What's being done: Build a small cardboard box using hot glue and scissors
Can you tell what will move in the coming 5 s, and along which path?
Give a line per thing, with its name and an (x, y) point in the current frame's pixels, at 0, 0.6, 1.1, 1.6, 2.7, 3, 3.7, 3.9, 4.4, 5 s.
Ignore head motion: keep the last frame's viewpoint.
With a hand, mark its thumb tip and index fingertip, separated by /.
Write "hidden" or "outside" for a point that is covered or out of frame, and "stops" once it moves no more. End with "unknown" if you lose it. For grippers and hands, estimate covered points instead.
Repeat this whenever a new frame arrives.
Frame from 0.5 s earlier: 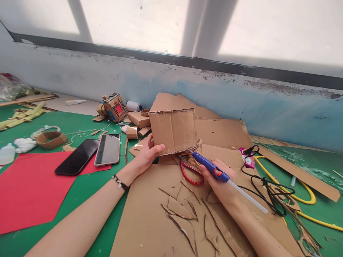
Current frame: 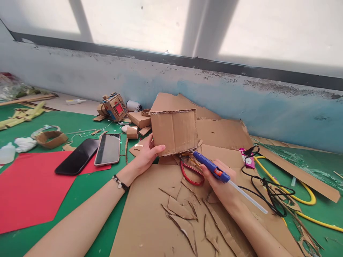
right hand: (201, 165)/(212, 177) (199, 168)/(209, 176) (204, 166)/(206, 164) (201, 169)/(208, 173) (203, 165)/(213, 175) (205, 163)/(217, 174) (202, 169)/(206, 171) (201, 170)/(207, 173) (201, 169)/(208, 175) (202, 166)/(211, 175)

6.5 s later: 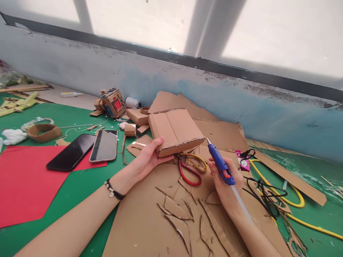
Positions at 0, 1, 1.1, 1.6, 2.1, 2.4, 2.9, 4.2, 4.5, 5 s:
flat square cardboard box: (175, 131) (177, 134) (177, 134) (178, 135) (179, 138) (178, 136) (178, 136) (180, 135) (181, 135) (178, 132)
blue hot glue gun: (221, 164) (216, 169) (215, 170) (213, 172) (203, 179) (205, 177) (217, 169) (212, 178) (210, 181) (224, 171)
left hand: (164, 136)/(170, 135) (169, 140)/(171, 138) (169, 140)/(172, 138) (169, 141)/(171, 139) (170, 143)/(173, 144) (171, 143)/(172, 143) (170, 143)/(172, 143) (170, 142)/(174, 141) (171, 143)/(174, 142) (171, 143)/(170, 137)
right hand: (208, 161)/(211, 159) (203, 168)/(204, 171) (202, 168)/(204, 171) (200, 170)/(203, 174) (192, 176)/(195, 175) (195, 174)/(198, 174) (205, 167)/(209, 170) (202, 173)/(206, 175) (200, 176)/(203, 178) (212, 166)/(214, 170)

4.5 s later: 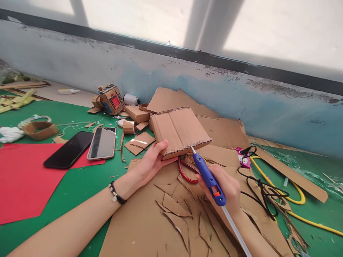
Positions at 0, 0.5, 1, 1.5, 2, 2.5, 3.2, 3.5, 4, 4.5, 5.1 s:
flat square cardboard box: (180, 132) (177, 129) (177, 129) (176, 127) (173, 127) (178, 130) (178, 129) (176, 129) (176, 127) (176, 129) (184, 137)
blue hot glue gun: (209, 178) (224, 168) (214, 175) (225, 167) (221, 172) (218, 174) (218, 174) (223, 164) (228, 175) (224, 166) (251, 174)
left hand: (169, 140)/(173, 139) (169, 140)/(169, 133) (169, 140)/(167, 133) (167, 138)/(167, 130) (166, 137)/(165, 132) (167, 139)/(169, 136) (166, 139)/(168, 130) (165, 140)/(167, 131) (159, 136)/(165, 132) (157, 135)/(165, 133) (164, 139)/(171, 137)
right hand: (199, 173)/(202, 175) (211, 163)/(214, 167) (203, 170)/(207, 172) (212, 163)/(215, 166) (208, 167)/(211, 167) (206, 168)/(209, 168) (208, 167)/(210, 166) (213, 161)/(215, 162) (214, 168)/(216, 167) (213, 162)/(212, 164) (221, 163)/(233, 171)

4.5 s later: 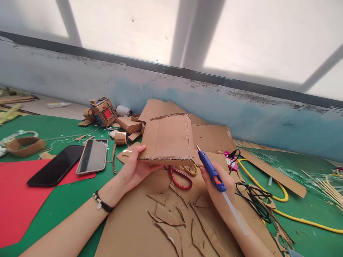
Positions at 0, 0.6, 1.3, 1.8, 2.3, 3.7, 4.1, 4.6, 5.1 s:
flat square cardboard box: (167, 138) (174, 145) (175, 144) (174, 144) (170, 137) (173, 140) (170, 138) stops
blue hot glue gun: (212, 171) (233, 177) (222, 176) (218, 181) (214, 188) (221, 184) (218, 179) (216, 183) (215, 183)
left hand: (148, 145)/(156, 143) (156, 149)/(163, 146) (160, 149)/(162, 149) (159, 148)/(158, 151) (154, 145)/(155, 145) (153, 145)/(160, 145) (150, 143)/(157, 141) stops
right hand: (201, 168)/(202, 169) (208, 168)/(219, 175) (204, 171)/(210, 173) unknown

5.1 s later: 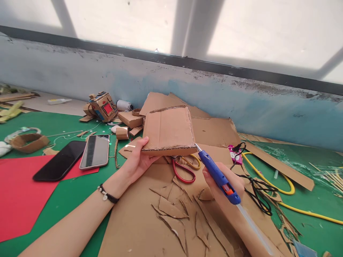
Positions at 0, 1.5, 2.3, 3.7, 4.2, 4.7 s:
flat square cardboard box: (169, 131) (163, 133) (161, 130) (164, 126) stops
blue hot glue gun: (219, 177) (203, 178) (200, 174) (209, 172) (209, 170) (211, 173)
left hand: (150, 137)/(157, 135) (147, 135)/(152, 134) (148, 134)/(148, 136) (150, 135)/(149, 137) (150, 136)/(149, 134) (150, 136)/(151, 134)
right hand: (203, 172)/(204, 173) (206, 174)/(202, 171) (201, 172)/(202, 171) (211, 169)/(204, 167) stops

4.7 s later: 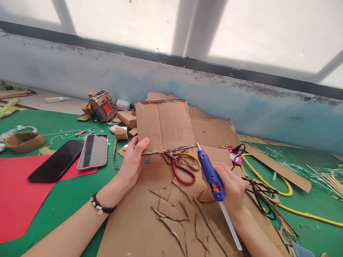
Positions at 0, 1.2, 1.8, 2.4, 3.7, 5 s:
flat square cardboard box: (165, 127) (166, 127) (164, 129) (165, 131) (168, 136) (169, 137)
blue hot glue gun: (211, 175) (229, 163) (222, 169) (220, 170) (222, 169) (223, 169)
left hand: (150, 136)/(151, 134) (146, 139)/(155, 134) (143, 138)/(151, 134) (144, 139)/(153, 136) (146, 142)/(157, 137) (147, 142)/(157, 136)
right hand: (212, 171)/(204, 169) (237, 168)/(212, 170) (232, 169)/(215, 186) (225, 169)/(214, 188) (228, 169)/(216, 188) (227, 168)/(217, 188)

